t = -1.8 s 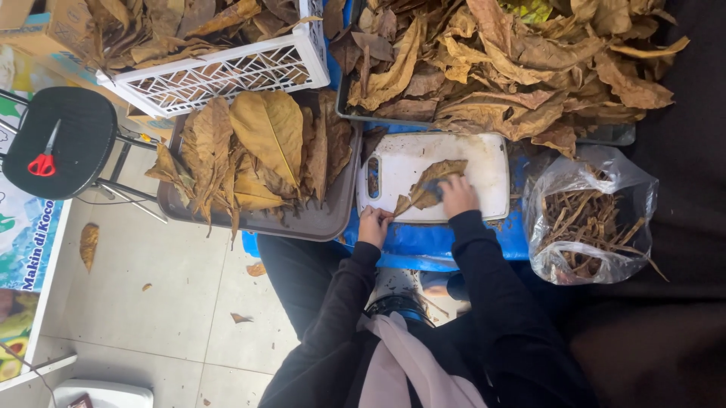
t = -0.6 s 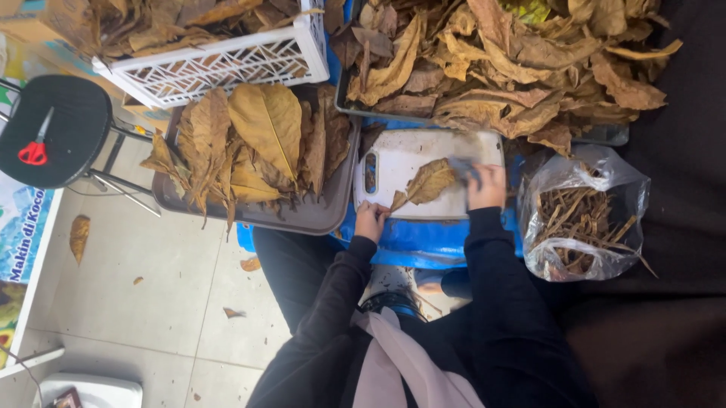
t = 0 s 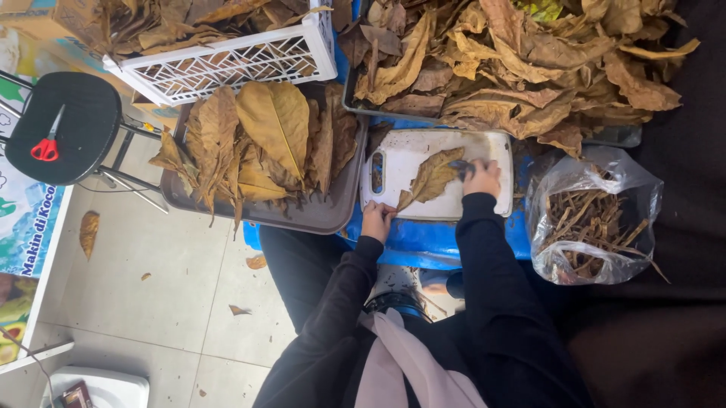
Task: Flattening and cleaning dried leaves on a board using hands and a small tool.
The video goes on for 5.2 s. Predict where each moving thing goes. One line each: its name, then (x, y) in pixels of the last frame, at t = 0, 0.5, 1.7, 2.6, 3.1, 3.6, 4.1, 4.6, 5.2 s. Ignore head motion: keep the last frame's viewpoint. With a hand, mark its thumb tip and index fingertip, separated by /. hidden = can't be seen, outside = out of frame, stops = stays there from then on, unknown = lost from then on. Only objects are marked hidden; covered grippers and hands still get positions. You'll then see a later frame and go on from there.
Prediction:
tan dried leaf: (432, 177) (438, 174) (434, 174) (430, 174) (435, 171) (398, 168) (414, 172) (406, 170) (427, 182)
small gray cloth: (463, 168) (416, 192) (437, 174) (445, 181) (375, 189) (429, 200) (395, 177) (416, 191) (403, 180)
left hand: (395, 213)/(393, 213) (395, 211)/(393, 211) (393, 210)/(394, 208) (405, 196)/(400, 192) (379, 195)/(368, 182) (426, 209)/(421, 203) (393, 186)/(386, 181) (409, 194)/(403, 181) (408, 184)/(402, 175)
right hand: (468, 173)/(472, 166) (429, 196)/(424, 186) (445, 179)/(448, 168) (454, 183)/(459, 168) (402, 206)/(417, 202) (432, 215)/(432, 199) (445, 210)/(438, 204) (445, 209)/(438, 205) (462, 199)/(464, 203)

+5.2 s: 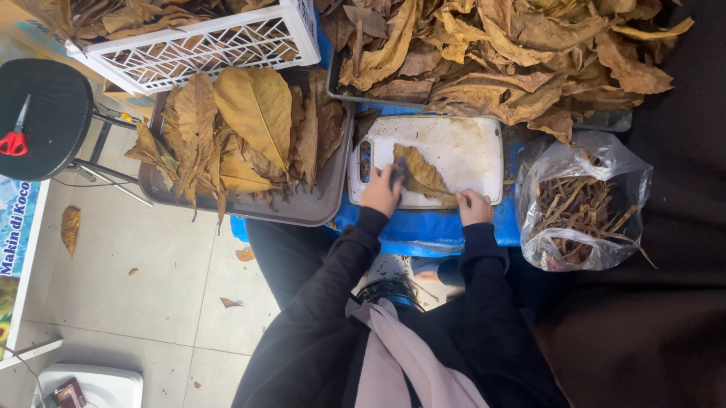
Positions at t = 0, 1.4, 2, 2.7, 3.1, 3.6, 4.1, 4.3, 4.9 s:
tan dried leaf: (422, 176) (422, 173) (431, 197) (418, 176) (426, 174) (423, 176) (424, 178) (424, 176) (430, 173)
small gray cloth: (397, 176) (389, 148) (405, 183) (432, 193) (410, 169) (436, 194) (392, 143) (422, 177) (400, 139)
left hand: (403, 179)/(396, 170) (383, 151)/(374, 138) (403, 188)/(399, 181) (429, 199)/(422, 191) (407, 175)/(399, 163) (427, 201)/(422, 189) (388, 155)/(379, 141) (413, 188)/(409, 173) (396, 148)/(387, 134)
right hand: (457, 193)/(459, 197) (449, 189)/(459, 201) (438, 201)/(451, 184) (439, 189)/(438, 188) (439, 186)/(438, 186) (442, 189)/(444, 191) stops

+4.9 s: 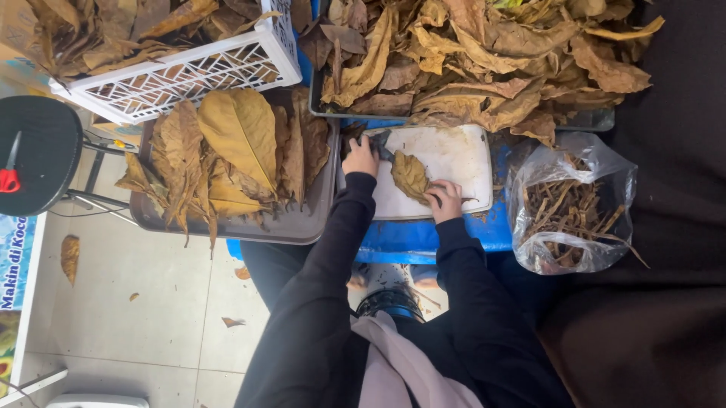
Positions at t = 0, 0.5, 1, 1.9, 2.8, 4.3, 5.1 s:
tan dried leaf: (411, 177) (405, 173) (411, 173) (393, 161) (421, 180) (415, 189) (417, 190)
small gray cloth: (379, 145) (425, 192) (373, 145) (413, 193) (398, 192) (439, 192) (456, 174)
left hand: (375, 155)/(365, 142) (419, 202)/(413, 192) (371, 153)/(361, 144) (392, 206)/(395, 193) (383, 218)/(386, 216) (370, 215)/(374, 213) (370, 216)/(373, 214)
right hand: (423, 193)/(426, 192) (429, 195)/(432, 193) (430, 195)/(430, 193) (409, 212)/(426, 190) (412, 207)/(406, 194) (425, 194)/(442, 191) (456, 173)/(453, 168)

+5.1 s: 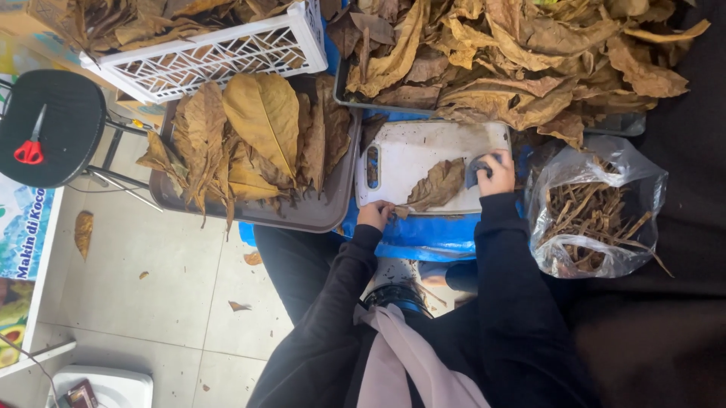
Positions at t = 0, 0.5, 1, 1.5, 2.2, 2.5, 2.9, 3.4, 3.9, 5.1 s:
tan dried leaf: (437, 185) (430, 180) (436, 183) (434, 184) (428, 185) (428, 190) (429, 187) (439, 185) (436, 187) (239, 125)
small gray cloth: (479, 170) (431, 191) (429, 196) (468, 153) (447, 153) (446, 169) (444, 161) (409, 195) (482, 153) (468, 164)
left hand: (387, 208)/(390, 206) (386, 209)/(389, 206) (388, 208)/(391, 207) (387, 209)/(390, 208) (388, 208)/(391, 206) (389, 207)/(392, 206) (389, 209)/(392, 208) (386, 208)/(389, 207) (386, 209)/(390, 209) (239, 194)/(239, 193)
right hand: (479, 170)/(476, 164) (438, 192)/(436, 183) (441, 199)/(437, 179) (469, 160)/(477, 147) (452, 161)/(455, 148) (450, 173)/(453, 159) (452, 168)/(453, 155) (420, 192)/(418, 176) (473, 160)/(487, 152) (468, 165)/(478, 157)

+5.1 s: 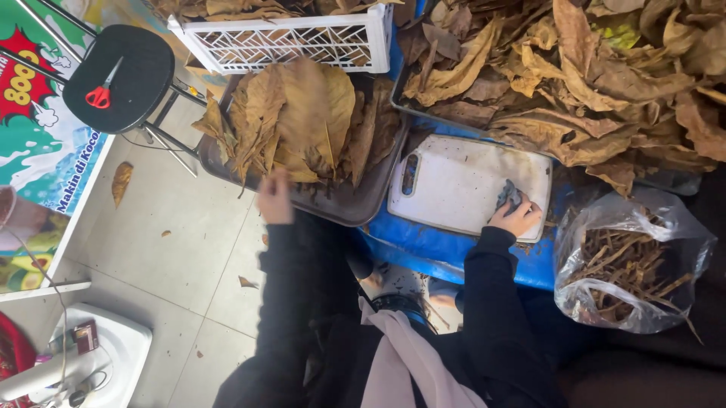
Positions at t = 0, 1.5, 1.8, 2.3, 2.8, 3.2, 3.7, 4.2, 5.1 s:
small gray cloth: (509, 197) (512, 200) (513, 203) (517, 202) (508, 201) (503, 206) (499, 220) (452, 225) (476, 208)
dark brown oval leaf: hidden hidden hidden outside (487, 176) (462, 198) (456, 201) (458, 204) (457, 210)
white cutting board: (470, 187) (470, 187) (470, 187) (470, 187) (470, 187) (470, 187) (471, 197) (472, 204) (472, 204)
left hand: (285, 175)/(285, 174) (529, 9)/outside outside outside (471, 212)/(483, 210) (433, 224)/(449, 215) (433, 223)/(434, 204) (432, 233)/(436, 219) (432, 233)/(434, 212)
right hand: (510, 198)/(522, 193) (510, 207)/(530, 196) (511, 209)/(531, 198) (514, 207)/(534, 197) (506, 204)/(524, 197) (497, 208)/(518, 203) (493, 225)/(514, 217) (460, 235)/(462, 218) (482, 215)/(473, 203)

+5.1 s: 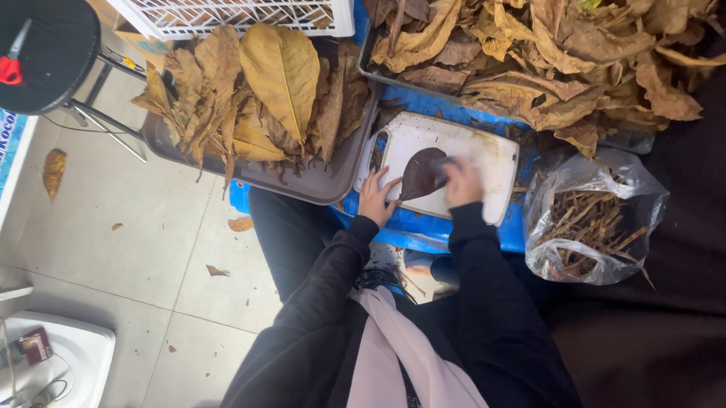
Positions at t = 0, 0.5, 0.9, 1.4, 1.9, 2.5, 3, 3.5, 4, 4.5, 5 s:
small gray cloth: (442, 169) (412, 192) (419, 187) (444, 167) (454, 148) (442, 172) (421, 188) (417, 181) (460, 159) (442, 169) (411, 195)
left hand: (401, 199)/(401, 177) (398, 199)/(400, 177) (400, 199)/(400, 177) (401, 197)/(400, 176) (400, 198)/(400, 178) (400, 197)/(399, 177) (400, 198)/(399, 178) (401, 196)/(396, 192) stops
right hand: (450, 175)/(440, 163) (400, 202)/(407, 197) (420, 195)/(416, 181) (438, 169)/(442, 159) (446, 152)/(449, 144) (437, 175)/(441, 166) (414, 193)/(412, 183) (415, 184)/(417, 174) (451, 162)/(455, 152) (439, 176)/(438, 166) (410, 200)/(404, 191)

